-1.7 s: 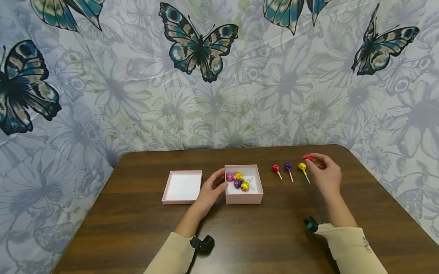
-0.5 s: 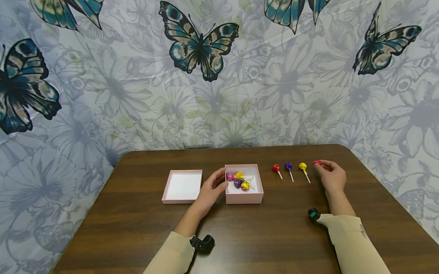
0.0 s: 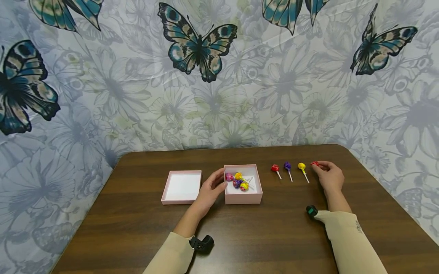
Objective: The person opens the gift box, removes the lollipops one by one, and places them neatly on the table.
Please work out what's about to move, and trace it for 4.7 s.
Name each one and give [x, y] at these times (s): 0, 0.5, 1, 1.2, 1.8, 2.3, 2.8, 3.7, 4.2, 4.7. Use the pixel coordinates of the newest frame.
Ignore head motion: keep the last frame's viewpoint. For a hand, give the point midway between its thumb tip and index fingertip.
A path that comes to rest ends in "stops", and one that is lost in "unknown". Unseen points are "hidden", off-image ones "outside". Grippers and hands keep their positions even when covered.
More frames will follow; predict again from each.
right hand: [317, 164] [317, 166] [317, 166] [317, 166] [317, 165] [318, 162] [314, 154] [291, 146] [273, 149] [253, 160]

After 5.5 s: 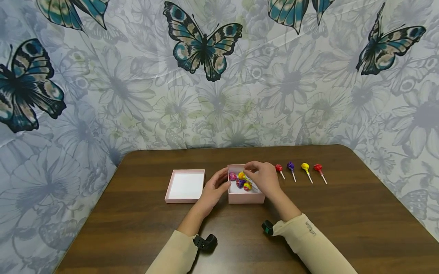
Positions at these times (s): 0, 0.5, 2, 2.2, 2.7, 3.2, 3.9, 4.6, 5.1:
yellow lollipop: [242, 176] [242, 176] [240, 178] [240, 178] [239, 175] [240, 169] [245, 160] [266, 151] [285, 148]
right hand: [244, 170] [242, 173] [240, 179] [240, 180] [240, 177] [241, 170] [245, 161] [267, 151] [287, 148]

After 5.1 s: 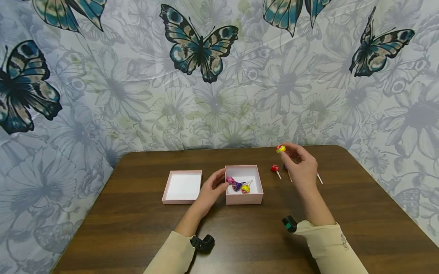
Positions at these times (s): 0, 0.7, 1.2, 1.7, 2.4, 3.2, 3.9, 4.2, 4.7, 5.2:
yellow lollipop: [281, 148] [315, 145] [336, 146] [342, 153] [334, 163] [328, 165] stops
right hand: [283, 148] [320, 144] [340, 146] [346, 153] [337, 163] [332, 166] [331, 166] [331, 167] [334, 165] [336, 149]

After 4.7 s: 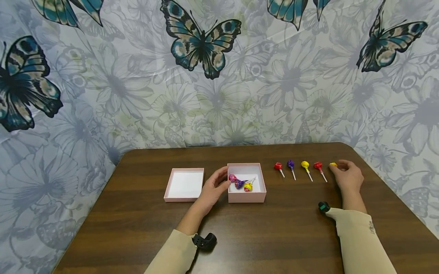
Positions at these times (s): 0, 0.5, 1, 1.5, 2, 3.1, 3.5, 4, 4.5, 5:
right hand: [339, 163] [342, 147] [332, 130] [306, 133] [269, 145] [241, 168] [237, 173] [236, 180] [237, 184] [239, 185]

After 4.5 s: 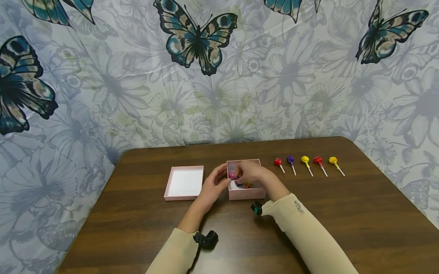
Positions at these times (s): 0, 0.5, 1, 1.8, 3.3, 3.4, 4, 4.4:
purple lollipop: [239, 183] [238, 182] [237, 181] [236, 176] [263, 158] [268, 157] [280, 160] [284, 167]
right hand: [237, 182] [239, 182] [237, 183] [237, 178] [264, 158] [268, 157] [282, 160] [287, 168]

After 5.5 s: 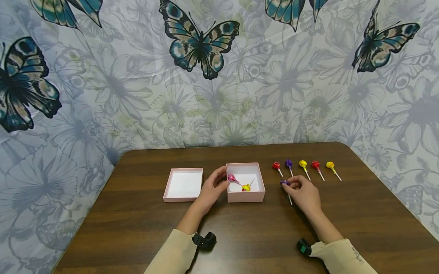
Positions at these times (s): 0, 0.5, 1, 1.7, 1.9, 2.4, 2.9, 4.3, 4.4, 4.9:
right hand: [287, 185] [288, 186] [287, 186] [287, 187] [287, 187] [288, 182] [284, 171] [243, 164] [241, 165] [234, 172]

